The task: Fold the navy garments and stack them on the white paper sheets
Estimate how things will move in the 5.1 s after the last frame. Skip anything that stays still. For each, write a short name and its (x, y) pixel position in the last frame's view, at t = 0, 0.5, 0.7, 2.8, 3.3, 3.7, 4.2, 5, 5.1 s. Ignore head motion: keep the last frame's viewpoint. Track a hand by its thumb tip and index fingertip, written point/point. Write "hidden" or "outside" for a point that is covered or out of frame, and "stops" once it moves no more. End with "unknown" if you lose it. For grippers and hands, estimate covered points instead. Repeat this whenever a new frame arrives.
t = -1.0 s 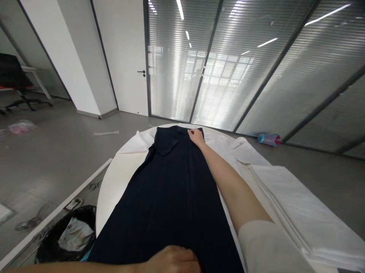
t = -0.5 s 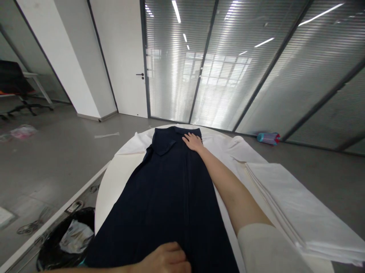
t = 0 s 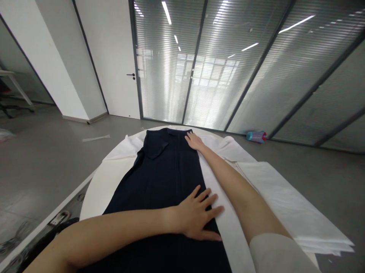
navy garment: (163, 190) (164, 183) (164, 183) (177, 196) (179, 195) (178, 194) (179, 198) stops
left hand: (224, 240)/(224, 206) (215, 249)/(228, 220) (217, 240)/(229, 221) outside outside outside (176, 165)/(177, 164) (176, 159)/(177, 158) (177, 158)/(178, 157)
right hand: (185, 136)/(186, 134) (181, 137)/(187, 132) (181, 136)/(186, 132) (174, 139)/(175, 142) (175, 137)/(175, 140) (172, 137)/(174, 139) (180, 155)/(177, 157) (180, 152)/(179, 153) (180, 153)/(178, 153)

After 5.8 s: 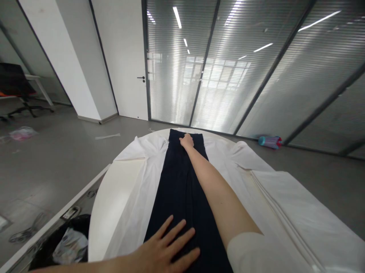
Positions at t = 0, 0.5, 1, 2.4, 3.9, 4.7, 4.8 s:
navy garment: (184, 196) (188, 201) (191, 224) outside (192, 203) (189, 182) (190, 185)
left hand: outside/(202, 251) outside/(210, 255) outside outside (161, 198)/(155, 194) (165, 180)/(165, 174) (173, 191)/(175, 181)
right hand: (180, 138)/(183, 136) (183, 142)/(184, 140) (178, 178)/(180, 163) outside (237, 199)/(230, 193) (218, 188)/(215, 183) (211, 193)/(207, 186)

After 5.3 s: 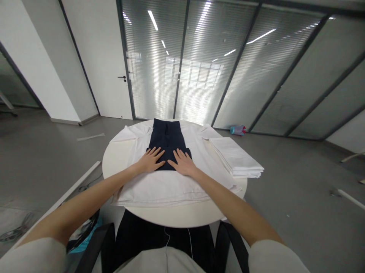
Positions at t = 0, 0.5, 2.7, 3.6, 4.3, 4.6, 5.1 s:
navy garment: (168, 146) (168, 145) (168, 155) stops
left hand: (163, 162)/(164, 151) (169, 161)/(169, 150) (159, 120)/(158, 120) (158, 120)/(159, 117) (155, 137)/(161, 135) (155, 135)/(159, 133) (151, 143)/(158, 143)

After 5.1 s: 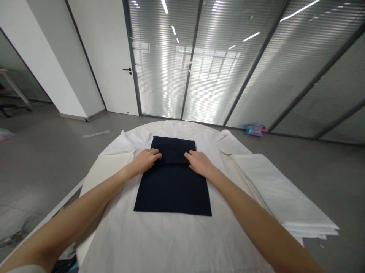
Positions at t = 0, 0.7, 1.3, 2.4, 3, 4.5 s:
navy garment: (173, 176) (173, 177) (173, 173) (175, 169) (174, 167) (172, 170)
left hand: (151, 160)/(160, 160) (172, 148)/(173, 141) (153, 166)/(147, 167) (169, 184)/(173, 175) (170, 195)/(176, 177) (134, 187)/(139, 186)
right hand: (191, 163)/(186, 159) (168, 149)/(170, 141) (195, 170)/(198, 168) (200, 170)/(196, 166) (168, 201)/(174, 174) (210, 194)/(204, 194)

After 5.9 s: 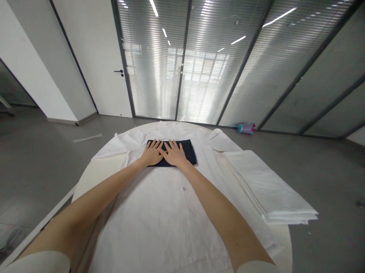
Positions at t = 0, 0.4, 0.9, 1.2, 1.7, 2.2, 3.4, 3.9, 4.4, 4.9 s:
navy garment: (171, 152) (169, 154) (169, 153) (168, 153) (169, 135) (168, 161) (171, 157) stops
left hand: (164, 152)/(163, 143) (167, 152)/(160, 141) (162, 144)/(157, 141) (159, 144)/(157, 141) (154, 132)/(156, 126) (158, 150)/(161, 148) (174, 173)/(181, 160) (155, 149)/(147, 154) (157, 155)/(150, 148) (156, 158)/(151, 146)
right hand: (160, 149)/(165, 143) (169, 147)/(177, 142) (183, 144)/(185, 141) (183, 146)/(182, 140) (188, 131)/(185, 127) (174, 147)/(175, 150) (186, 148)/(188, 145) (188, 148)/(194, 152) (186, 150)/(189, 149) (190, 149)/(192, 142)

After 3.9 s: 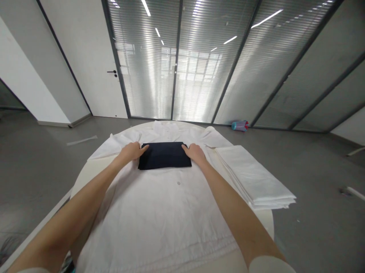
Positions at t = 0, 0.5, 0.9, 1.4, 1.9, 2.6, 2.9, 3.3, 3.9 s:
navy garment: (165, 155) (166, 154) (166, 155) (260, 157) (262, 174) (256, 175) (255, 175) (252, 173) (252, 173)
left hand: (150, 147)/(143, 153) (153, 153)/(146, 146) (151, 155)/(146, 144) (228, 132)/(220, 128) (233, 151)/(227, 147) (257, 158)/(257, 157) (257, 158)/(258, 157) (209, 160)/(210, 150) (121, 150)/(120, 144)
right hand: (182, 145)/(188, 149) (180, 147)/(183, 146) (184, 146)/(185, 140) (278, 164)/(279, 160) (278, 189)/(276, 188) (251, 166)/(255, 160) (251, 166)/(256, 160) (248, 159)/(252, 152) (172, 142)/(174, 136)

